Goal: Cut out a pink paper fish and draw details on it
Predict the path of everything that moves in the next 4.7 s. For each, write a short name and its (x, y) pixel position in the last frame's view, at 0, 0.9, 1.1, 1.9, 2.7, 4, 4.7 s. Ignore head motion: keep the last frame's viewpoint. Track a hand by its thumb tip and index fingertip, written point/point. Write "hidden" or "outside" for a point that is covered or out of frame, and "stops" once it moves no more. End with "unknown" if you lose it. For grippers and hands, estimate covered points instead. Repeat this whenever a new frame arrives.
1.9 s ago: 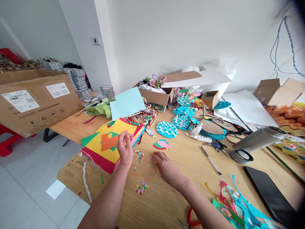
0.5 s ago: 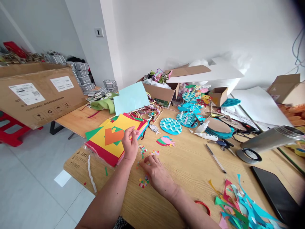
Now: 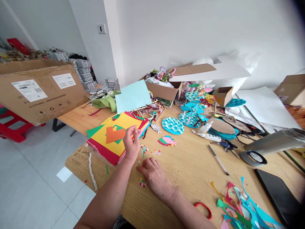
right hand: (143, 173)/(137, 171) (156, 165)/(149, 164) (152, 168)/(146, 168) (147, 166)/(142, 165) (152, 172)/(146, 172) (149, 164)/(141, 159) (151, 156)/(144, 152)

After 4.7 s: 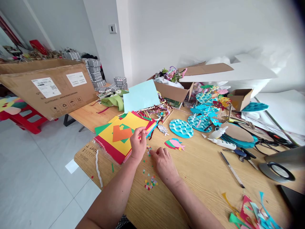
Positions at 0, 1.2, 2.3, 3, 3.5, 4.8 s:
left hand: (144, 131)/(146, 129) (145, 153)/(150, 156) (145, 152)/(149, 155) (144, 150)/(148, 153) (144, 151)/(149, 153) (138, 164)/(144, 168)
right hand: (157, 158)/(150, 154) (156, 161)/(150, 161) (157, 163)/(149, 161) (154, 161)/(146, 157) (158, 159)/(150, 156) (154, 167)/(147, 164)

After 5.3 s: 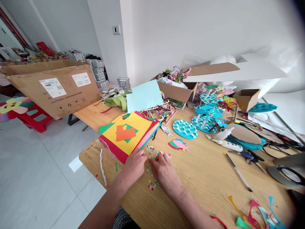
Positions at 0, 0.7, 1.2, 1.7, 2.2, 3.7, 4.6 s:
left hand: (141, 160)/(147, 163) (143, 160)/(150, 161) (145, 164)/(151, 166) (142, 164)/(150, 166) (145, 167)/(153, 172) (145, 169)/(153, 172) (149, 168)/(152, 173)
right hand: (155, 165)/(150, 163) (159, 165)/(152, 164) (160, 163)/(152, 163) (161, 165)/(152, 162) (163, 167)/(154, 166) (166, 165)/(159, 162) (170, 170)/(161, 168)

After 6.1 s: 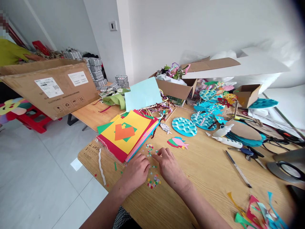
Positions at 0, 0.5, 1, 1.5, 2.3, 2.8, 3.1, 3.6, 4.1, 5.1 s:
cluster of small colored paper dots: (150, 150) (150, 151) (150, 150) (151, 150) (153, 154) (153, 154) (153, 154) (150, 152) (150, 150) (160, 152)
left hand: (148, 164)/(150, 169) (143, 162)/(152, 158) (145, 158)/(153, 157) (145, 156)/(153, 155) (149, 151)/(151, 154) (149, 152)/(151, 154) (150, 152)/(151, 154) (143, 149)/(149, 150) (141, 154)/(147, 157) (151, 160)/(160, 159)
right hand: (160, 160)/(153, 159) (158, 162)/(151, 159) (156, 161)/(151, 159) (156, 161)/(151, 158) (157, 164)/(151, 161) (157, 164)/(151, 161) (158, 166)/(151, 164) (160, 161)/(152, 160) (157, 156)/(150, 155) (217, 191)/(208, 177)

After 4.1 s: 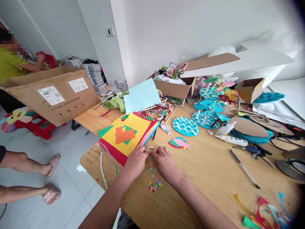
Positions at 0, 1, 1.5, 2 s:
cluster of small colored paper dots: (151, 152) (160, 154) hidden hidden
left hand: (141, 156)/(148, 159) (152, 162)/(161, 161) (166, 169)/(169, 157) (170, 160)/(169, 153)
right hand: (158, 158)/(151, 157) (221, 193)/(210, 178) unknown

